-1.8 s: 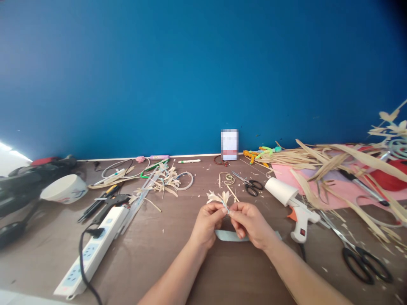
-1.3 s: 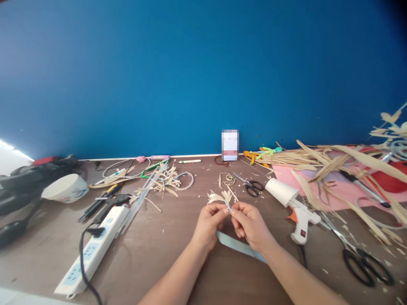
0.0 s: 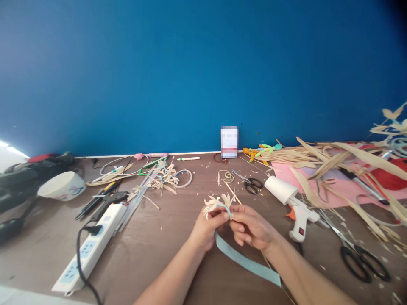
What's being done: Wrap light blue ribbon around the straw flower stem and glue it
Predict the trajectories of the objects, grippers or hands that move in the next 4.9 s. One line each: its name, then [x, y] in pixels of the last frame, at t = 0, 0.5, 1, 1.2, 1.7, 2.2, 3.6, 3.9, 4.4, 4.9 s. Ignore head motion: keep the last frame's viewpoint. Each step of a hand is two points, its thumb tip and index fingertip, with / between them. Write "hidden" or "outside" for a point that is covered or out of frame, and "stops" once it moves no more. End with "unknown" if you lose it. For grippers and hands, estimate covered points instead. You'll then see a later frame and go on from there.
straw flower on thin stem: [220, 205] [216, 197] [222, 202] [225, 211] [227, 209] [231, 191] [241, 182] [241, 182] [239, 170] [235, 162]
light blue ribbon: [244, 262] [243, 256] [245, 259] [242, 264] [235, 270] [226, 253] [232, 271] [235, 267] [236, 264] [256, 241]
left hand: [230, 215]/[228, 213] [225, 206]/[225, 208] [232, 212]/[232, 217] [238, 220]/[235, 226] [240, 220]/[231, 225] [234, 201]/[227, 211] [237, 200]/[238, 210] [239, 199]/[236, 209] [237, 187]/[236, 196] [232, 179]/[232, 187]
right hand: [229, 214]/[230, 218] [227, 206]/[229, 209] [232, 210]/[233, 212] [237, 217]/[240, 221] [234, 216]/[243, 219] [234, 197]/[232, 197] [236, 194]/[241, 199] [237, 194]/[242, 198] [237, 182]/[241, 184] [232, 178]/[232, 176]

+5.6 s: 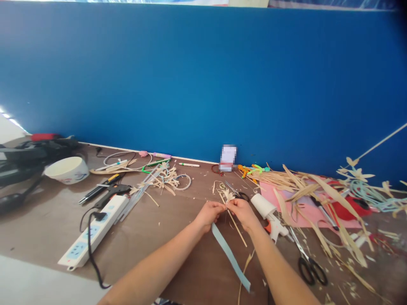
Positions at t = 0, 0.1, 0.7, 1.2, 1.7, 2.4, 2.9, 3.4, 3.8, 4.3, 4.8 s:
light blue ribbon: [229, 253] [227, 254] [224, 262] [224, 265] [232, 249] [226, 252] [219, 252] [223, 253] [224, 255] [228, 244] [221, 256]
left hand: [229, 206]/[226, 210] [228, 208]/[225, 211] [225, 209]/[225, 213] [229, 211]/[229, 214] [226, 206]/[223, 210] [227, 208]/[224, 213] [226, 211]/[223, 215] [228, 213]/[228, 218] [226, 209]/[224, 214] [223, 210]/[226, 213] [223, 215]/[224, 219]
right hand: [226, 202]/[228, 208] [225, 204]/[227, 209] [225, 205]/[225, 208] [230, 205]/[229, 208] [227, 203]/[226, 206] [225, 205]/[228, 211] [224, 209]/[228, 214] [228, 210]/[230, 213] [226, 207]/[225, 209] [224, 206]/[227, 211] [225, 213]/[231, 215]

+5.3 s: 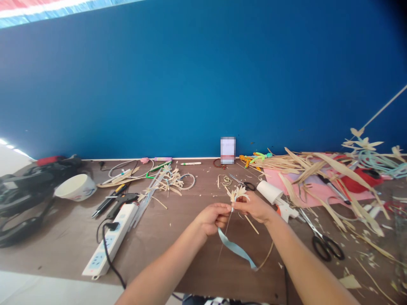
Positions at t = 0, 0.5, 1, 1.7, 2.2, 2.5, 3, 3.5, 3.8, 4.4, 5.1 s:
straw flower on thin stem: [237, 196] [236, 195] [231, 188] [232, 192] [229, 192] [226, 190] [223, 186] [221, 189] [222, 191] [224, 194] [224, 196]
light blue ribbon: [235, 248] [236, 256] [238, 243] [233, 248] [229, 243] [228, 242] [241, 242] [229, 244] [226, 241] [255, 242] [255, 241]
left hand: [233, 210]/[229, 212] [234, 208]/[235, 211] [231, 199]/[232, 203] [230, 200]/[232, 198] [231, 203]/[232, 199] [230, 202]/[231, 204] [226, 197]/[226, 200] [223, 200]/[223, 204] [223, 203]/[222, 206] [223, 206]/[221, 207] [223, 208]/[220, 208]
right hand: [232, 206]/[235, 205] [231, 202]/[235, 204] [230, 198]/[231, 199] [231, 201]/[234, 203] [230, 202]/[234, 203] [229, 200]/[236, 203] [227, 196]/[233, 202] [225, 206]/[228, 210] [226, 208]/[230, 211] [228, 208]/[229, 210] [231, 209]/[232, 211]

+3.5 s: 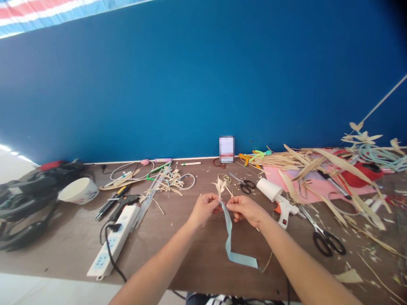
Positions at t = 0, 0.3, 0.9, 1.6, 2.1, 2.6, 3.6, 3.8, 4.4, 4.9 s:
straw flower on thin stem: [220, 188] [221, 190] [223, 193] [223, 195] [206, 191] [190, 191] [228, 209] [229, 209] [224, 199] [180, 180]
light blue ribbon: [229, 241] [226, 239] [255, 239] [255, 238] [232, 209] [222, 208] [254, 266] [255, 265] [237, 222] [210, 212]
left hand: [222, 199]/[222, 203] [223, 202]/[222, 205] [223, 204]/[221, 206] [223, 207]/[220, 207] [205, 202]/[204, 202] [191, 199]/[189, 202] [227, 224]/[226, 222] [227, 225]/[227, 222] [223, 212]/[221, 212] [182, 191]/[180, 190]
right hand: [224, 205]/[228, 208] [226, 207]/[230, 209] [227, 206]/[229, 208] [231, 207]/[232, 209] [254, 215]/[258, 224] unknown

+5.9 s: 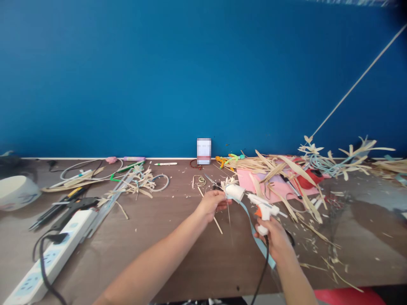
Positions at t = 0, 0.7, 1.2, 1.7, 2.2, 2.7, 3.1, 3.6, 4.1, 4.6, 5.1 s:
straw flower on thin stem: [228, 186] [200, 199] [201, 200] [202, 200] [201, 201] [202, 202] [201, 201] [202, 202] stops
light blue ribbon: [254, 232] [207, 214] [255, 228] [237, 214] [205, 217] [229, 208] [221, 230] [203, 219] stops
white hot glue gun: [263, 208] [238, 224] [232, 223] [231, 224] stops
white paper cup: [235, 193] [235, 184] stops
left hand: [229, 196]/[226, 196] [201, 213]/[200, 213] [202, 215]/[201, 216] [202, 215]/[201, 216] [201, 216]/[200, 217] [201, 216]/[200, 217] [201, 217]/[199, 218] [201, 218]/[200, 219] stops
right hand: [260, 219]/[260, 216] [235, 232]/[230, 240] [230, 230]/[225, 224] [229, 233]/[225, 229] [230, 234]/[227, 236] [229, 233]/[227, 235] [229, 234]/[226, 237] [228, 235]/[225, 237] [227, 236]/[221, 224] stops

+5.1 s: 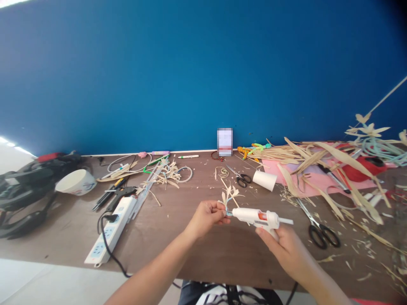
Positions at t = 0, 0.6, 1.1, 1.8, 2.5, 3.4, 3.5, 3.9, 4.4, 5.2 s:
straw flower on thin stem: [229, 197] [230, 197] [230, 198] [227, 201] [210, 188] [202, 188] [202, 188] [205, 190] [225, 190] [221, 196]
light blue ribbon: [229, 213] [230, 214] [236, 214] [258, 233] [248, 207] [229, 206] [234, 207] [237, 211] [259, 213] [252, 231]
white hot glue gun: [259, 219] [261, 220] [268, 225] [328, 204] [357, 131] [255, 188] [261, 186] [275, 185] [290, 200] [293, 196]
white paper cup: [265, 180] [265, 180] [265, 180] [265, 180] [265, 180] [251, 172] [253, 170] [265, 177] [275, 183] [279, 181]
left hand: [228, 212]/[226, 213] [229, 213]/[227, 213] [230, 213]/[227, 215] [227, 216]/[226, 218] [213, 202]/[211, 203] [204, 202]/[203, 201] [206, 202]/[205, 202] [209, 204]/[207, 205] [227, 203]/[226, 205] [224, 209]/[222, 210]
right hand: [259, 230]/[250, 215] [261, 232]/[252, 217] [270, 234]/[262, 234] [320, 202]/[320, 200] [341, 144]/[337, 137] [251, 191]/[253, 192] [258, 187]/[259, 187] [275, 191]/[271, 194] [290, 203]/[285, 210] [292, 203]/[295, 221]

